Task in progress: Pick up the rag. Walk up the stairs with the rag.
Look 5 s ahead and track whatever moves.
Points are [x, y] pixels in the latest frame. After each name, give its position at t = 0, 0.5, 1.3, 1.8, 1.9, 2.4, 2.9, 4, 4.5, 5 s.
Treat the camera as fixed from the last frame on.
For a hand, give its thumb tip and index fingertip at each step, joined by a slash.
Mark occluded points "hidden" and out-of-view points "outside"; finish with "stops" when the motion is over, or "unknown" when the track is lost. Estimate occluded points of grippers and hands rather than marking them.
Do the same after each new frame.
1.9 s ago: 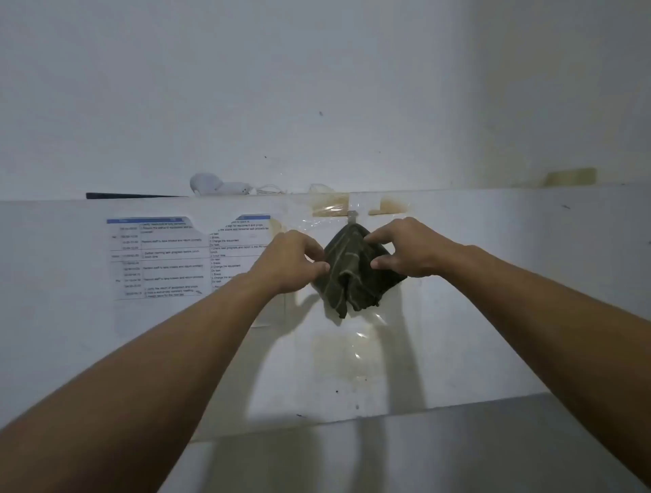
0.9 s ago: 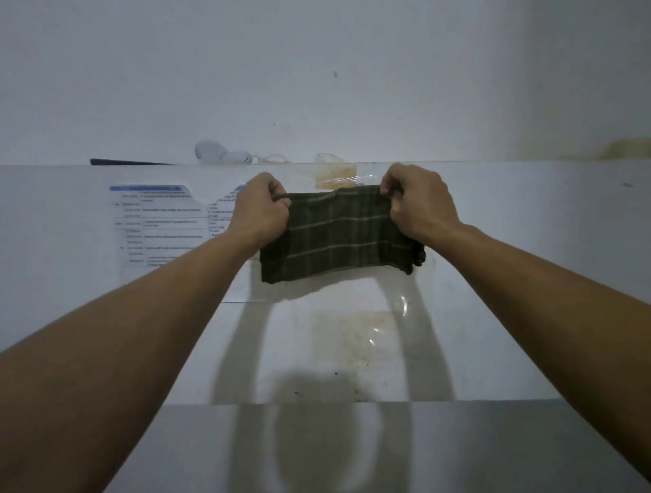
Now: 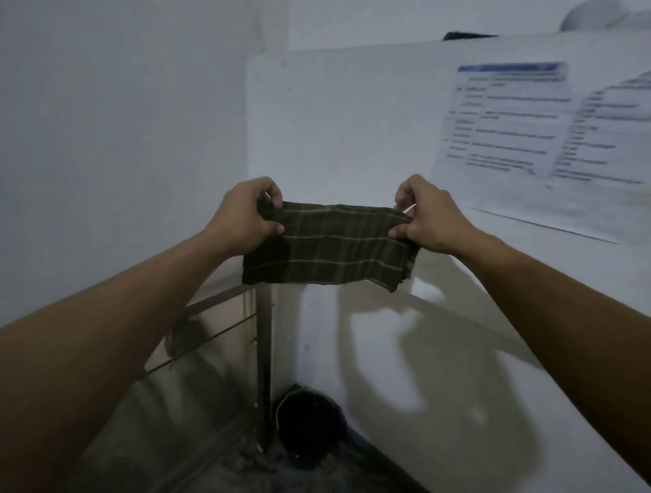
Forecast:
green plaid rag: [330, 245] [161, 316] hidden hidden hidden hidden hidden hidden hidden hidden
left hand: [282, 225]/[281, 207] [84, 319]/[90, 309] unknown
right hand: [389, 232]/[395, 203] [220, 288]/[216, 265] outside unknown

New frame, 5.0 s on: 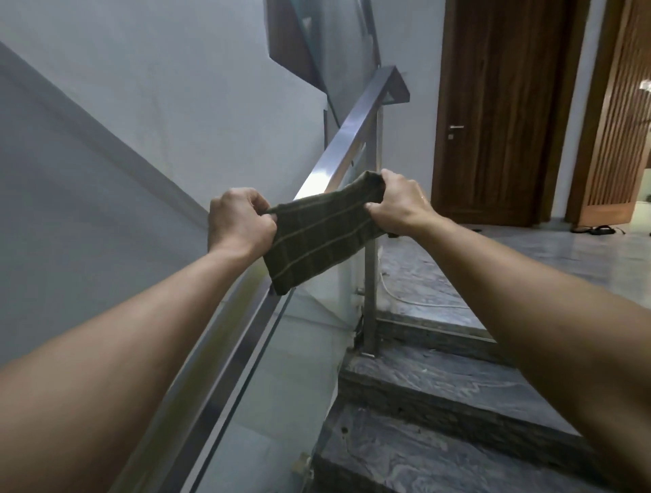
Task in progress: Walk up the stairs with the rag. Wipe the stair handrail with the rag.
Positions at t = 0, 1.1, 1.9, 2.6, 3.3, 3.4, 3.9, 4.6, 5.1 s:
green plaid rag: [323, 233] [318, 187] [302, 215] [272, 271] [227, 351] [222, 359] [147, 489] outside hidden
left hand: [272, 211]/[271, 210] [323, 210]/[299, 182] [308, 245]/[278, 212] [277, 307]/[238, 267] [231, 394]/[177, 348] [226, 401]/[172, 355] outside outside unknown
right hand: [364, 204]/[369, 182] [344, 164]/[307, 159] [324, 206]/[299, 179] [304, 257]/[267, 229] [272, 317]/[227, 291] [270, 323]/[222, 297] [207, 434]/[155, 393] outside unknown

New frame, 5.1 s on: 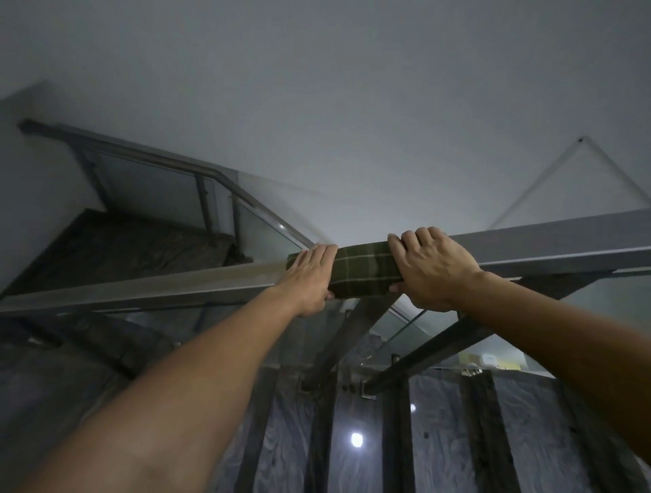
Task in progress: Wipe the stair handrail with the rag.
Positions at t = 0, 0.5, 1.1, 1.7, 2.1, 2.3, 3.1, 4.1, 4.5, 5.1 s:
green plaid rag: [361, 269] [274, 279] [202, 286] [156, 293] [122, 298] [112, 298] [68, 303] [17, 308] [14, 308] [5, 303]
left hand: [335, 296]/[341, 247] [252, 301]/[259, 257] [189, 305]/[189, 260] [145, 307]/[147, 272] [120, 311]/[122, 277] [110, 311]/[113, 277] [67, 315]/[71, 284] [12, 321]/[8, 292] [3, 322]/[10, 297] outside
right hand: [384, 283]/[394, 236] [289, 291]/[303, 254] [210, 298]/[200, 264] [160, 305]/[155, 271] [114, 314]/[119, 278] [104, 313]/[106, 279] [62, 315]/[58, 286] [23, 316]/[20, 293] [23, 318]/[20, 297] [7, 316]/[15, 289]

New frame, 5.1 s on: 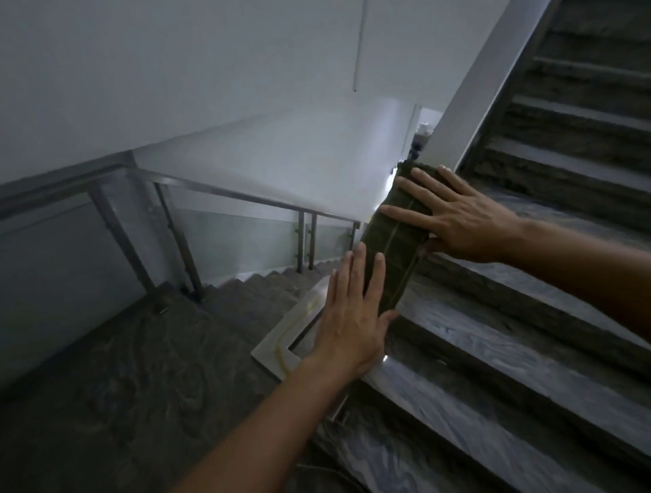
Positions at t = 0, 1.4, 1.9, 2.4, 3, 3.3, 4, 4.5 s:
green plaid rag: [395, 240] [361, 294] [340, 317] [314, 365] [296, 382] [281, 372] [277, 352] [285, 335]
left hand: [396, 309]/[379, 250] [338, 332]/[339, 282] [297, 335]/[324, 311] [283, 353]/[316, 353] [269, 370]/[300, 359] [255, 363]/[290, 344] [279, 342]/[295, 317] [298, 321]/[317, 304]
right hand: [415, 253]/[385, 201] [369, 327]/[379, 266] [340, 338]/[362, 309] [320, 393]/[350, 362] [301, 409]/[335, 386] [282, 404]/[316, 375] [261, 373]/[292, 362] [251, 344]/[279, 339]

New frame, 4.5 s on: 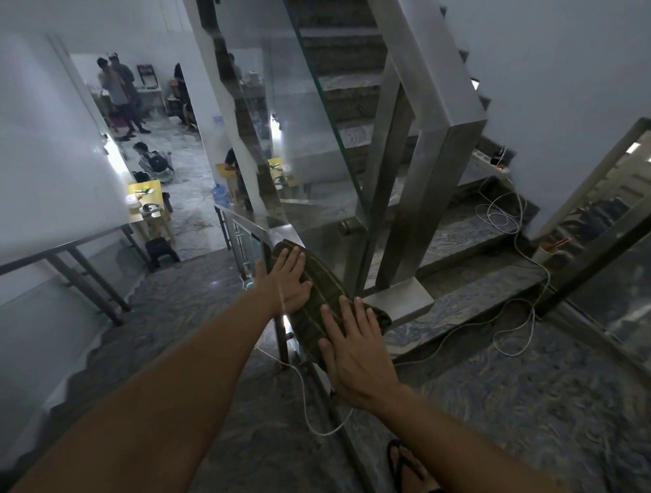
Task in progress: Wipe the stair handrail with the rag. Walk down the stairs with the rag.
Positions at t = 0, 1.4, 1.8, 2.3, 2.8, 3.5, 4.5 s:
green plaid rag: [320, 299] [280, 250] [274, 257] [293, 280] [341, 319] [498, 395] outside
left hand: [311, 278]/[302, 249] [268, 240]/[276, 256] [269, 253]/[273, 255] [286, 282]/[298, 282] [332, 314]/[325, 281] [462, 375]/[466, 375] outside
right hand: [319, 336]/[326, 306] [289, 259]/[290, 232] [275, 255]/[267, 233] [306, 298]/[301, 272] [370, 377]/[362, 344] [550, 422]/[539, 402] outside

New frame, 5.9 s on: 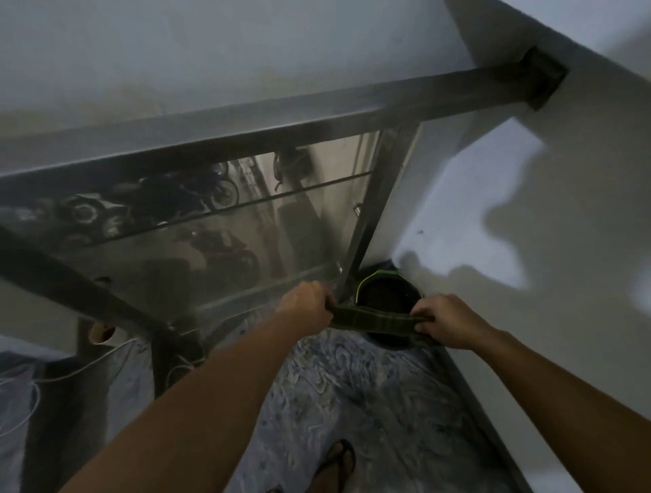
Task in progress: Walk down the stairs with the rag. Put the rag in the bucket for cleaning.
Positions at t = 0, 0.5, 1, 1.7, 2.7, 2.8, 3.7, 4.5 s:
green plaid rag: [374, 321] [390, 304] [389, 316] [386, 319] [398, 304] [401, 302] [383, 301] [392, 306]
left hand: [331, 312]/[336, 306] [366, 294]/[370, 290] [378, 306]/[381, 298] [376, 325]/[374, 319] [398, 328]/[403, 314] [401, 322]/[402, 314] [391, 301]/[393, 303] [391, 318]/[384, 303]
right hand: [417, 328]/[411, 326] [417, 307]/[412, 304] [405, 322]/[400, 318] [396, 320]/[397, 312] [402, 287]/[402, 291] [408, 285]/[405, 291] [406, 300]/[411, 298] [398, 294]/[396, 291]

